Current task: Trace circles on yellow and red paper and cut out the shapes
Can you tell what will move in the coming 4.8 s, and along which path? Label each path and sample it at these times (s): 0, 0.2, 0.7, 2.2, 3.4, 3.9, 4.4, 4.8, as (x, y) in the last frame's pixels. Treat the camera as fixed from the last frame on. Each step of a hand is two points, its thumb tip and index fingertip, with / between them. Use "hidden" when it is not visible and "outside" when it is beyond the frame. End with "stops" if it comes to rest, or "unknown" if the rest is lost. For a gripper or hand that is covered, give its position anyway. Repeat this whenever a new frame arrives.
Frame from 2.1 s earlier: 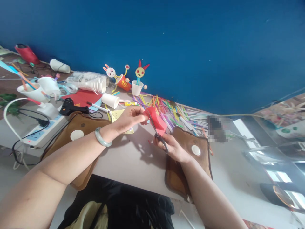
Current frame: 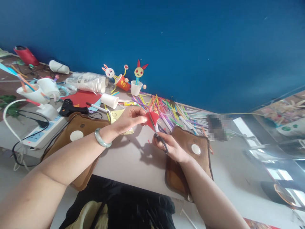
black-handled scissors: (156, 132) (156, 132) (156, 131) (155, 131) (156, 131) (163, 133) (158, 132) (157, 132)
red paper sheet: (152, 119) (152, 119) (152, 119) (148, 118) (149, 116) (153, 128) (152, 133) (152, 133)
small red paper circle: hidden hidden hidden hidden hidden hidden (127, 140) (116, 142)
left hand: (148, 119)/(144, 120) (148, 119)/(144, 120) (148, 118)/(143, 119) (145, 114)/(141, 116) (147, 115)/(145, 116) (150, 125)/(148, 127) (129, 135)/(128, 129) (116, 142)/(115, 142)
right hand: (156, 141)/(157, 145) (156, 141)/(157, 146) (156, 142)/(158, 146) (155, 139)/(159, 144) (156, 137)/(159, 144) (151, 136)/(162, 138) (154, 134)/(160, 137) (154, 135)/(160, 137)

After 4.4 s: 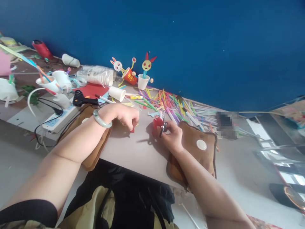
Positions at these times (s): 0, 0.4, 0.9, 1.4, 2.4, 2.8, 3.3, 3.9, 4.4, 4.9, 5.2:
black-handled scissors: (163, 125) (162, 125) (171, 122) (174, 120) (182, 120) (179, 120) (164, 122) (158, 123) stops
red paper sheet: (157, 125) (157, 126) (158, 124) (153, 125) (167, 119) (160, 112) (148, 96) (150, 99) (152, 102) stops
small red paper circle: (132, 130) (122, 132) stops
left hand: (135, 126)/(134, 120) (122, 132)/(121, 132) (149, 123)/(149, 122) (157, 123)/(153, 120) (161, 122)/(154, 128) (162, 123)/(163, 120) (150, 100)/(148, 102) (152, 103)/(152, 104) (154, 105)/(154, 107) stops
right hand: (158, 127)/(165, 130) (158, 127)/(165, 130) (159, 126)/(166, 127) (159, 126)/(163, 124) (167, 120)/(175, 125) (163, 123)/(171, 127) (154, 125)/(163, 130) (153, 127)/(159, 134) (154, 127)/(159, 133) stops

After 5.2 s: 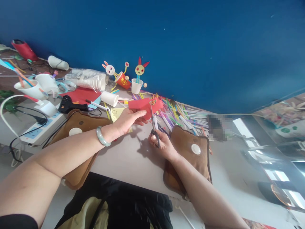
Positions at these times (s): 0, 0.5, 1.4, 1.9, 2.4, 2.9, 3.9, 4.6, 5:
red paper sheet: (146, 108) (146, 108) (147, 108) (148, 108) (152, 113) (152, 113) (150, 112) (151, 113) (153, 108)
left hand: (148, 111)/(147, 112) (147, 110)/(147, 110) (149, 114)/(148, 118) (148, 114)/(147, 117) (148, 113)/(145, 117) (146, 112)/(142, 116) (146, 110)/(143, 115) (148, 114)/(145, 117) (146, 113)/(145, 116)

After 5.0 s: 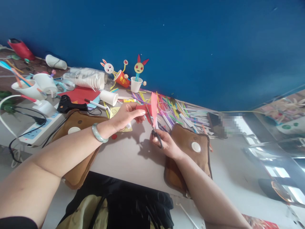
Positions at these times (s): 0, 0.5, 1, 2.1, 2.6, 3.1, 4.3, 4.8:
red paper sheet: (153, 107) (155, 106) (158, 105) (158, 108) (159, 115) (160, 119) (158, 115) (156, 118)

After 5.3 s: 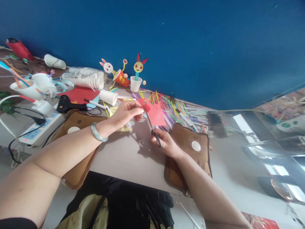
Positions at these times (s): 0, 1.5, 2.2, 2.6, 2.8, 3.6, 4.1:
black-handled scissors: (152, 128) (152, 128) (152, 128) (152, 129) (152, 128) (139, 143) (137, 147)
red paper sheet: (155, 114) (148, 116) (145, 117) (144, 119) (144, 119) (138, 128) (138, 128)
small red paper circle: hidden hidden hidden (144, 110) (144, 110) (128, 90) (124, 86)
left hand: (144, 110)/(141, 113) (143, 110)/(141, 112) (143, 110)/(141, 112) (142, 109)/(140, 111) (142, 109)/(140, 111) (128, 91)/(126, 94) (125, 86)/(122, 89)
right hand: (149, 136)/(156, 140) (150, 137)/(156, 141) (150, 137)/(155, 141) (150, 137)/(155, 141) (150, 137)/(156, 141) (143, 145)/(148, 143) (146, 150)/(142, 143)

